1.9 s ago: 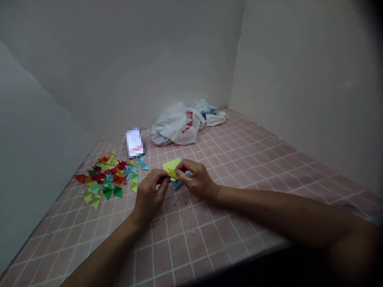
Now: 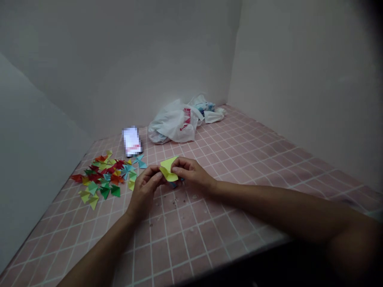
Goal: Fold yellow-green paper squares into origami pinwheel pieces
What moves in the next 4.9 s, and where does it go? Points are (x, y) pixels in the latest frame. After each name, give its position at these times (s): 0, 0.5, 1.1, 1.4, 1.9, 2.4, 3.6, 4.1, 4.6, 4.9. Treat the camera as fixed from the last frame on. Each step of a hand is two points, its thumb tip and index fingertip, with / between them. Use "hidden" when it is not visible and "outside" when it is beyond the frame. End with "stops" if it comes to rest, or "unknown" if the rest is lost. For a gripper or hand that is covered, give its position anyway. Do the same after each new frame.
yellow-green folded origami paper: (169, 174) (169, 176) (170, 178) (170, 179) (169, 180) (170, 181) (170, 184) (170, 184) (170, 182) (170, 180)
left hand: (163, 173)/(165, 171) (166, 175)/(167, 172) (166, 173)/(168, 171) (167, 173)/(168, 173) (167, 173)/(167, 176) (167, 173)/(168, 176) (169, 175)/(168, 179) stops
right hand: (171, 170)/(173, 172) (168, 175)/(172, 173) (168, 174)/(174, 173) (167, 175)/(174, 174) (169, 177)/(173, 176) (168, 179)/(173, 178) (167, 181)/(173, 182) (167, 180)/(173, 181) (168, 179)/(172, 180) (169, 175)/(172, 179)

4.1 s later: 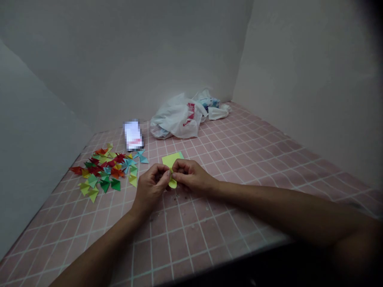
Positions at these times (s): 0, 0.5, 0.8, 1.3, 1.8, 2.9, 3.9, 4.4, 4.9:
yellow-green folded origami paper: (172, 179) (171, 178) (172, 176) (172, 176) (174, 176) (168, 169) (170, 171) stops
left hand: (173, 172)/(170, 174) (173, 170)/(170, 174) (174, 171)/(170, 173) (175, 172)/(169, 175) (176, 173)/(171, 176) (171, 173)/(163, 176) (170, 167)/(167, 165) (170, 167)/(169, 170) (169, 167)/(170, 170)
right hand: (169, 176)/(175, 176) (170, 175)/(174, 176) (171, 171)/(174, 174) (171, 172)/(175, 175) (173, 162)/(180, 172) (170, 173)/(175, 170) (173, 171)/(175, 171) (173, 166)/(175, 171) (171, 168)/(173, 172)

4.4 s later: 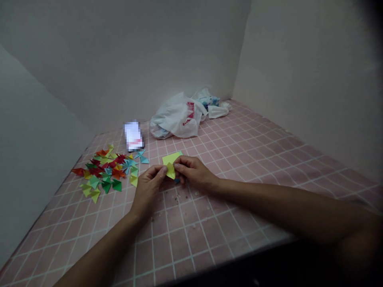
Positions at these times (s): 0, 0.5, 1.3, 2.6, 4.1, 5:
yellow-green folded origami paper: (171, 171) (170, 172) (170, 174) (171, 176) (172, 180) (172, 177)
left hand: (170, 167)/(170, 170) (169, 167)/(170, 170) (170, 168)/(170, 172) (171, 169)/(169, 173) (174, 172)/(174, 177) (173, 171)/(172, 174)

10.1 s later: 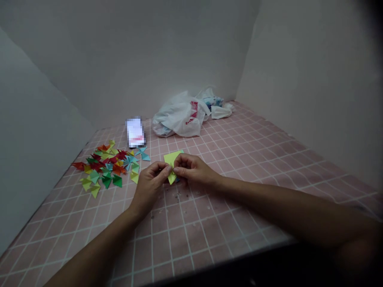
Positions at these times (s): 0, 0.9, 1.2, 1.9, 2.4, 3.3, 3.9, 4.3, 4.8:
right hand: (171, 171)/(177, 171) (173, 172)/(176, 168) (174, 175)/(176, 167) (174, 171)/(177, 163) (175, 174)/(180, 173) (174, 176)/(179, 175) (174, 176)/(179, 175) (173, 172)/(179, 173) (174, 170)/(175, 166)

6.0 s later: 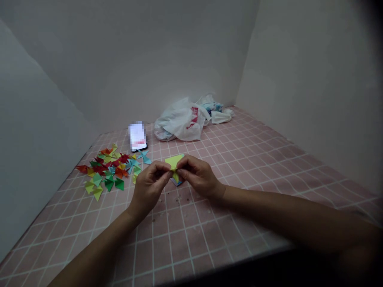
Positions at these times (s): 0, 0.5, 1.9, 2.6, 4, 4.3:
left hand: (173, 171)/(170, 172) (173, 172)/(165, 168) (177, 179)/(174, 171) (170, 176)/(174, 178) (171, 173)/(167, 173) (172, 173)/(168, 170)

